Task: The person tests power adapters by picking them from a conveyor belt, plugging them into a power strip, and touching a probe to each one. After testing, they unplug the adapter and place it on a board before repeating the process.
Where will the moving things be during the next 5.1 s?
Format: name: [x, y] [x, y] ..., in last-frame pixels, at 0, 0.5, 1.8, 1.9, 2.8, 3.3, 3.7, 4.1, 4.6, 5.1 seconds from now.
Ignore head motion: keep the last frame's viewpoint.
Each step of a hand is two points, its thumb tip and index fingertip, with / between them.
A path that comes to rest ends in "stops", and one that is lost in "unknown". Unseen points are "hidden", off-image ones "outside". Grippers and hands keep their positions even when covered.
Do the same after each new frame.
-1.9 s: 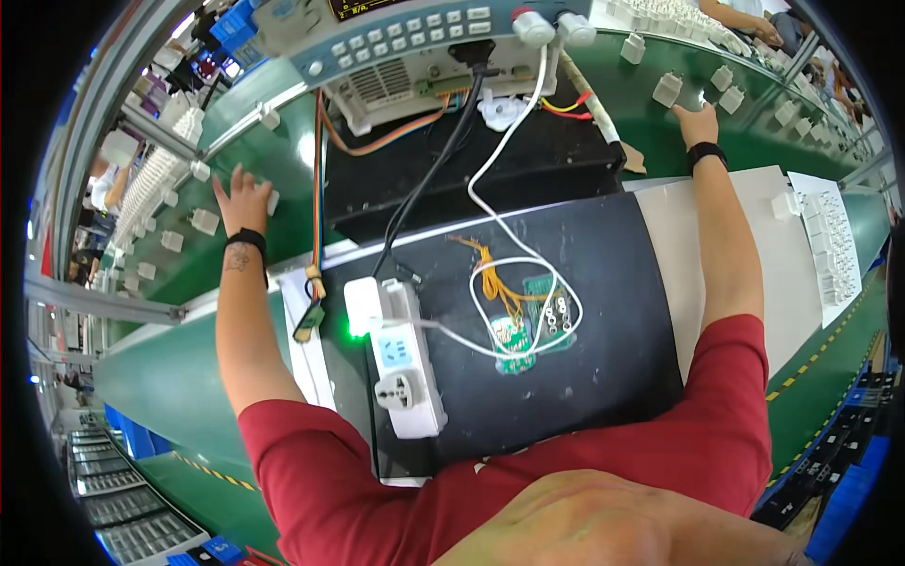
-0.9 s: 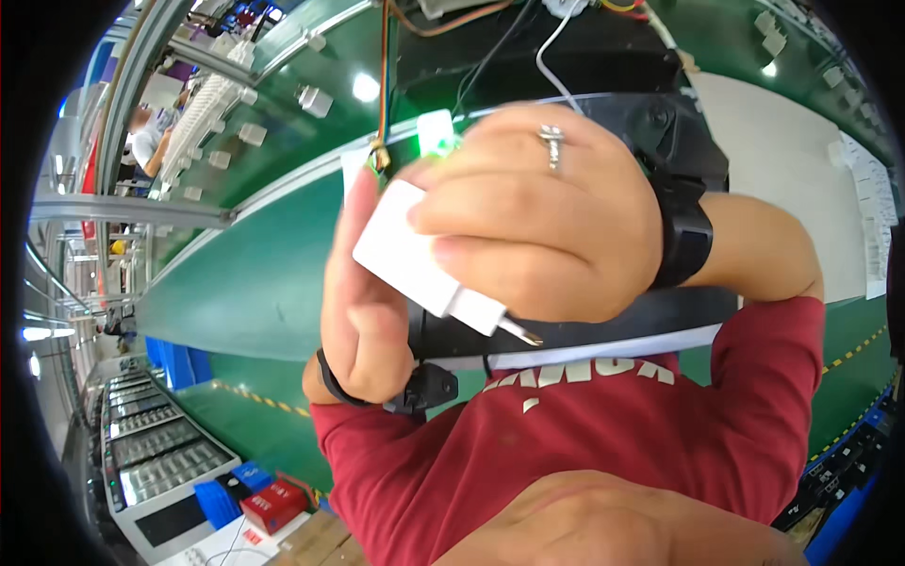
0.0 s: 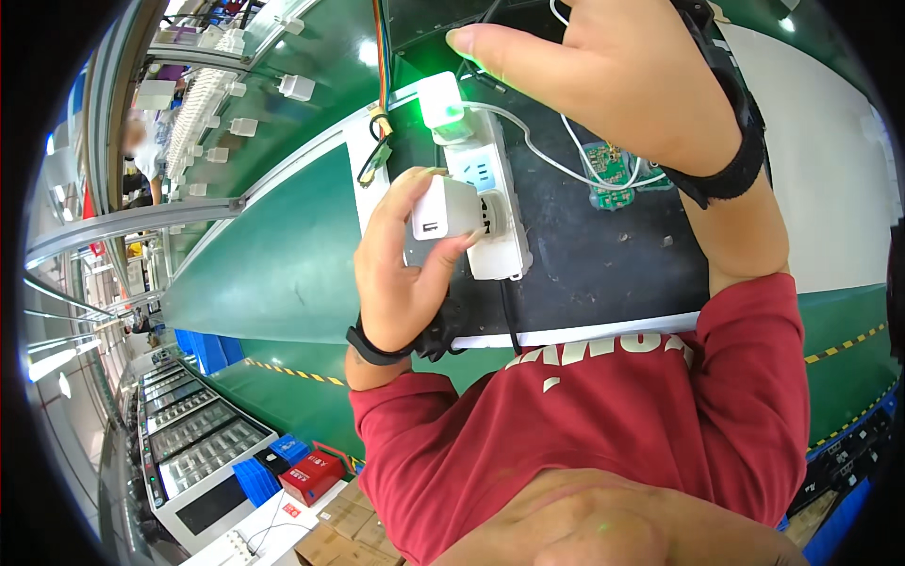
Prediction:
white power adapter: [441, 99] [441, 99] [445, 93] [445, 92] [452, 87] [319, 49] [311, 60] [306, 69] stops
white power adapter: [447, 209] [471, 205] stops
white power adapter: hidden hidden hidden hidden hidden hidden outside hidden [335, 61] [461, 100]
green LED test probe with white cable: [450, 110] [443, 105] [455, 201] [457, 201] [460, 235] [466, 225] stops
left hand: [473, 233]/[428, 175] [405, 158]/[356, 102] [470, 126]/[441, 73] [470, 122]/[440, 72] [479, 128]/[448, 70] [314, 62]/[309, 38] [334, 58]/[333, 60] [306, 65]/[297, 36] [326, 94]/[303, 41] [466, 119]/[443, 56]
right hand: [528, 56]/outside [442, 135]/[441, 102] [446, 216]/[456, 200] [455, 210]/[465, 194] [465, 247]/[463, 226] outside unknown

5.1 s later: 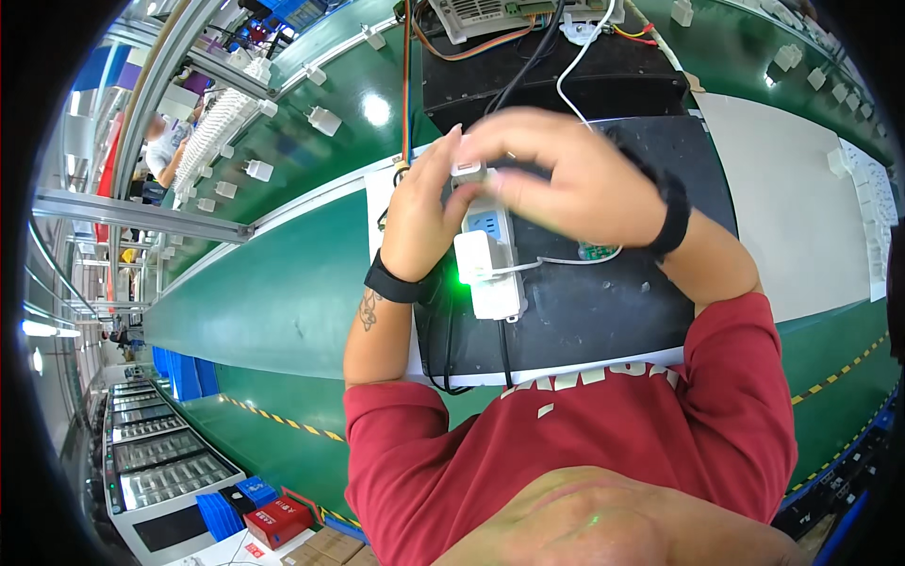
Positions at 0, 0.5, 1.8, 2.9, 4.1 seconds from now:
white power adapter: [474, 255] hidden [482, 257] hidden [288, 147]
green LED test probe with white cable: [470, 276] [472, 277] [460, 154] [460, 169] [460, 169]
left hand: [469, 190]/[455, 132] [473, 297]/[471, 236] [495, 280]/[482, 232] [360, 94]/[363, 88] [424, 262]/[377, 204]
right hand: [502, 184]/[471, 160] [483, 283]/[472, 265] [457, 172]/[451, 163] outside/[610, 21] [506, 126]/[483, 110]

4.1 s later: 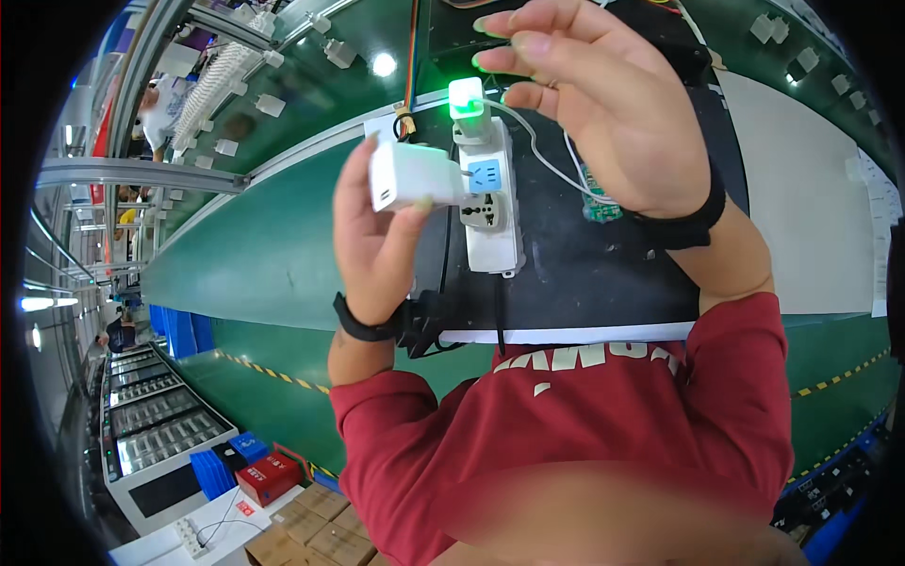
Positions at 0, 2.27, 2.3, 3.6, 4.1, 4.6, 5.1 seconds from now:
white power adapter: [467, 99] [484, 98] [481, 98] [347, 45] stops
white power adapter: [413, 177] hidden hidden [473, 201] stops
white power adapter: hidden hidden hidden [719, 1] [413, 59] [452, 90] [467, 99]
green LED test probe with white cable: [468, 106] [471, 214] [471, 215] [460, 219] stops
left hand: [421, 203]/[375, 142] [497, 136]/[472, 72] [499, 137]/[480, 75] [348, 40]/[341, 3] [387, 100]/[410, 24] [462, 116]/[442, 61] [460, 152]/[441, 81]
right hand: [520, 57]/[496, 42] [485, 215]/[472, 201] [484, 219]/[468, 206] [712, 4]/[719, 12] [478, 92]/[449, 46] [532, 55]/[490, 2] [484, 198]/[461, 158]

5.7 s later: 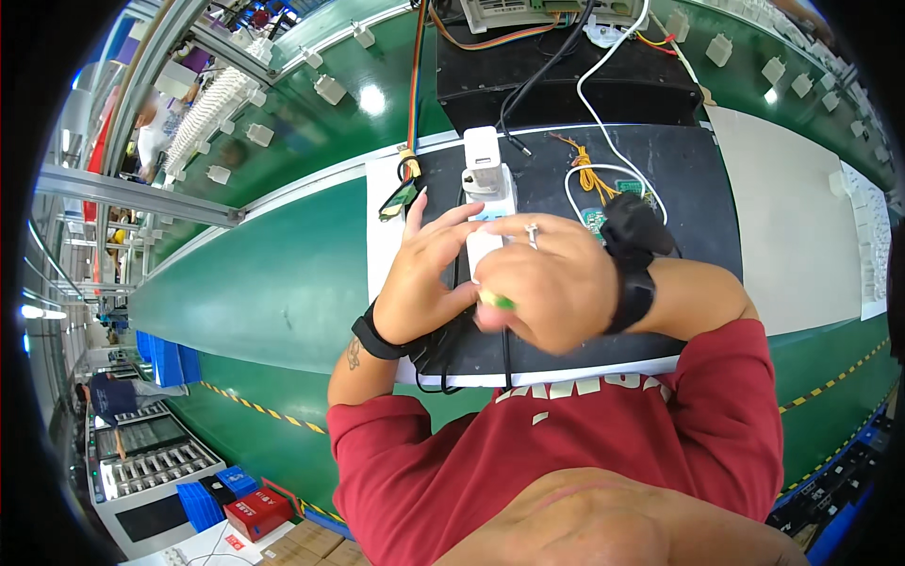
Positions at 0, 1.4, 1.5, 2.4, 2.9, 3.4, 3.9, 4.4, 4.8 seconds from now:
white power adapter: [484, 252] [328, 81] [351, 81] [341, 87] stops
white power adapter: hidden [720, 48] [720, 48] [711, 31] [494, 182] [492, 257] stops
green LED test probe with white cable: [498, 300] [480, 159] [479, 155] [489, 158] [489, 158] [489, 158] [475, 152] [494, 245] [478, 250]
left hand: [483, 280]/[493, 234] [349, 94]/[323, 70] [361, 97]/[341, 68] [339, 73]/[327, 44] [408, 234]/[394, 119] [492, 274]/[451, 216] [496, 194]/[466, 118] [501, 181]/[484, 128] [498, 183]/[477, 126]
right hand: [499, 307]/[480, 288] [476, 170]/[469, 149] [477, 168]/[463, 141] [707, 37]/[710, 33] [565, 229]/[547, 202] [649, 129]/[662, 88] [479, 168]/[470, 143] [483, 263]/[488, 255] [479, 267]/[481, 249]

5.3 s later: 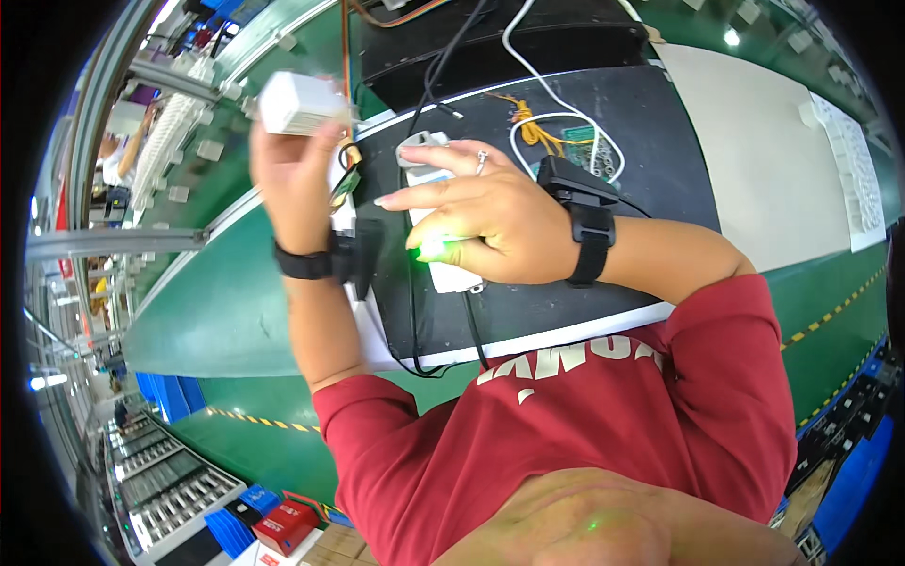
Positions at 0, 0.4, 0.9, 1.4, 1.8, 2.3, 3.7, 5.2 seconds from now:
white power adapter: [300, 105] [297, 91] [295, 83] stops
white power adapter: [430, 227] [430, 227] [430, 227] [430, 227] [430, 227] hidden [444, 237] [306, 93]
white power adapter: hidden hidden outside [334, 158] [382, 128] [408, 123] stops
green LED test probe with white cable: [431, 248] [422, 250] [422, 250] [422, 250] [422, 250] [426, 244] [408, 102] [405, 133]
left hand: [334, 118]/[306, 89] [290, 79]/[288, 71] [287, 90]/[288, 60] [329, 213]/[335, 124] [403, 138]/[375, 92] [411, 179]/[378, 96] [451, 253]/[448, 198] [291, 95]/[294, 88]
right hand: [432, 250]/[424, 242] [624, 26]/outside outside [411, 192]/[368, 165] [476, 83]/[430, 50] [447, 265]/[424, 239] [404, 123]/[397, 112] outside

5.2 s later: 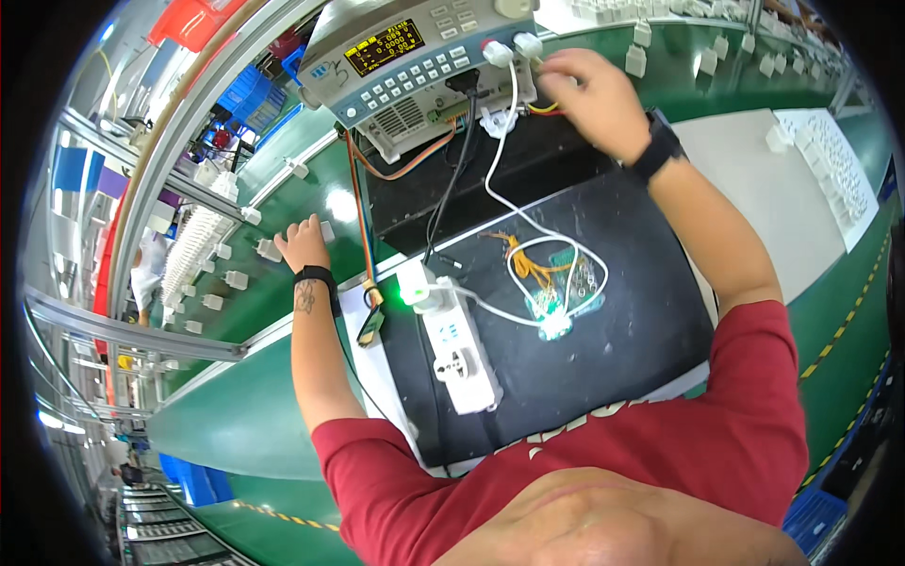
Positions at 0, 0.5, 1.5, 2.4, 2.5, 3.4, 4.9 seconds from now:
white power adapter: [325, 231] [301, 238] stops
white power adapter: hidden [584, 69] [427, 354] [450, 365] [447, 365] [455, 378] [434, 381]
green LED test probe with white cable: [410, 294] [410, 294] [410, 294] [407, 285] [409, 286] [410, 286] [444, 378]
left hand: [311, 230]/[313, 223] [308, 226]/[309, 208] [452, 373]/[415, 324] [471, 383]/[449, 350] [471, 390]/[446, 340] [483, 405]/[459, 357] [451, 295]/[413, 249]
right hand: [551, 83]/[551, 68] [583, 58]/[585, 62] [446, 240]/[422, 228] [413, 296]/[405, 276] [411, 299]/[402, 278] [413, 297]/[406, 278] [448, 375]/[443, 368]

